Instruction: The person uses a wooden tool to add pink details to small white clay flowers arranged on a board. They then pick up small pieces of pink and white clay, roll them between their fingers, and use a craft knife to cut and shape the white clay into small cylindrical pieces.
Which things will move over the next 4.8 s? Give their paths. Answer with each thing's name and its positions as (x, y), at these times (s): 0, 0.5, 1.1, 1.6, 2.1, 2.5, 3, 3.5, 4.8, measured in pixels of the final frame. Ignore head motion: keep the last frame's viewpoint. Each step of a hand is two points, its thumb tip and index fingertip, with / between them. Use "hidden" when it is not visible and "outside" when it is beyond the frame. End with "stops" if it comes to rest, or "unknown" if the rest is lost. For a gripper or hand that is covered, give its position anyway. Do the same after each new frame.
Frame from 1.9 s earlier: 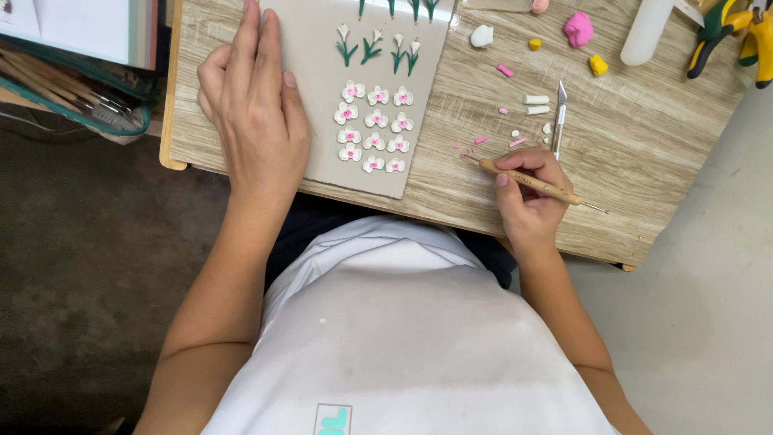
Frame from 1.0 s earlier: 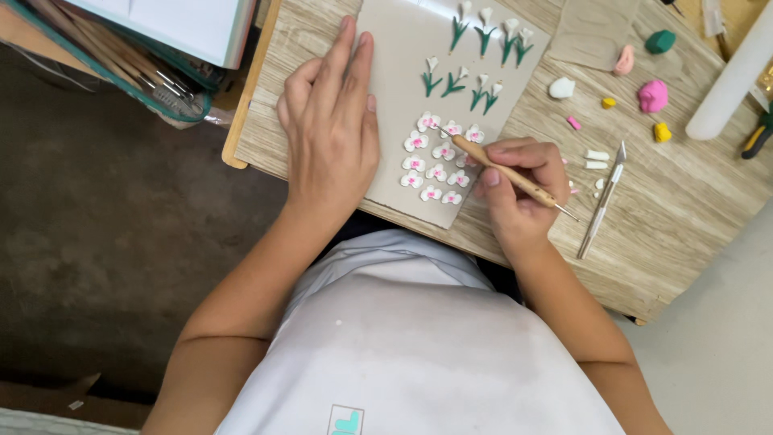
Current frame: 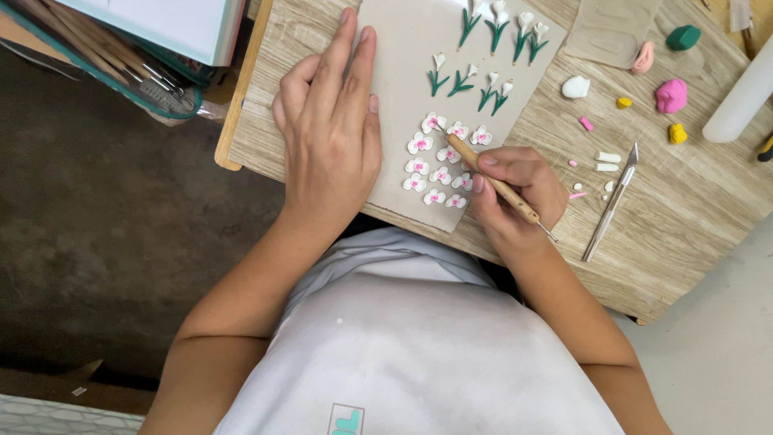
wooden dotting tool with metal tips: (494, 180) (493, 180) (492, 180) (492, 180) (495, 181) (599, 221) (587, 256) stops
right hand: (476, 171)/(489, 168) (477, 172)/(489, 171) (475, 173)/(485, 171) (474, 173)/(485, 168) (477, 174)/(488, 170) (588, 222)/(602, 215) (577, 241)/(587, 247) (571, 237)/(583, 242) (573, 231)/(583, 238)

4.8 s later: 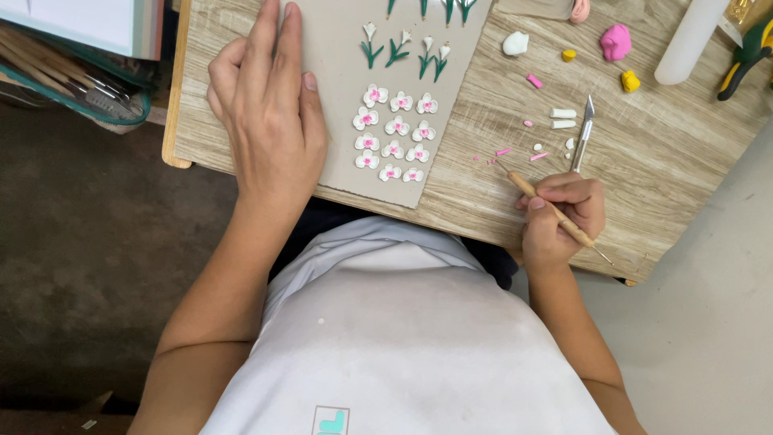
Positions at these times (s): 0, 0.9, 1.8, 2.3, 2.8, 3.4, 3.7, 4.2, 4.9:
wooden dotting tool with metal tips: (552, 210) (445, 158) (436, 148) (434, 146) (462, 154) (544, 215) (544, 215) (546, 212) (550, 209)
right hand: (536, 192)/(547, 199) (421, 151)/(444, 151) (415, 141)/(432, 142) (412, 137)/(430, 139) (439, 144)/(456, 145) (532, 195)/(546, 204) (534, 195)/(546, 206) (536, 192)/(547, 203) (540, 190)/(550, 199)

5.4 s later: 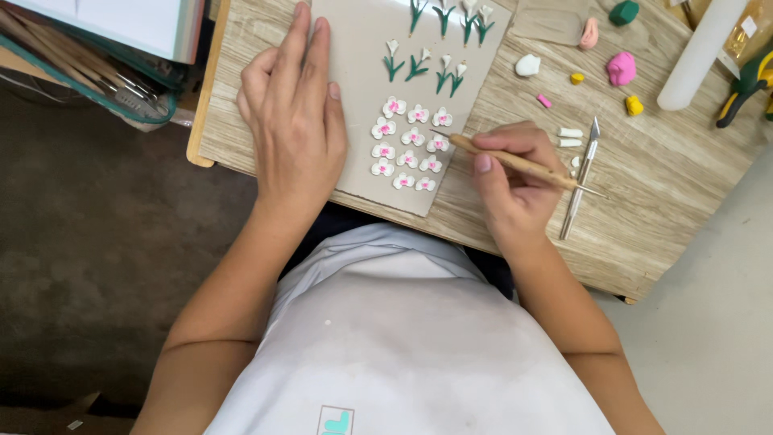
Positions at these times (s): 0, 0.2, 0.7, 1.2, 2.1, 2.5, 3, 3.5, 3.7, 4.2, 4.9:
wooden dotting tool with metal tips: (513, 162) (499, 149) (470, 147) (459, 150) stops
right hand: (484, 153)/(485, 146) (470, 137)/(468, 130) (442, 134)/(448, 129) (431, 135)/(435, 131) (430, 135)/(434, 132) (428, 134)/(429, 130) (431, 134)/(434, 131) (435, 135)/(437, 133) (433, 135)/(438, 133) (431, 135)/(434, 131) (428, 139)/(432, 135)

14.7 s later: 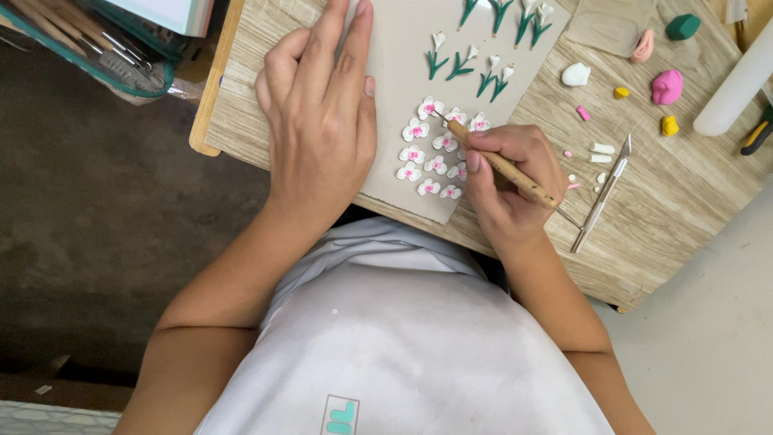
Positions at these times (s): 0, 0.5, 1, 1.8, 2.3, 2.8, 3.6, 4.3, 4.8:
wooden dotting tool with metal tips: (502, 164) (502, 165) (504, 165) (504, 168) (504, 168) (503, 165) (494, 167) (584, 204) (532, 228)
right hand: (474, 146)/(476, 144) (476, 145)/(477, 143) (474, 146)/(477, 142) (476, 150)/(480, 146) (475, 149)/(477, 148) (476, 147)/(478, 145) (470, 150)/(469, 144) (564, 187)/(574, 184) (523, 230)/(525, 197)

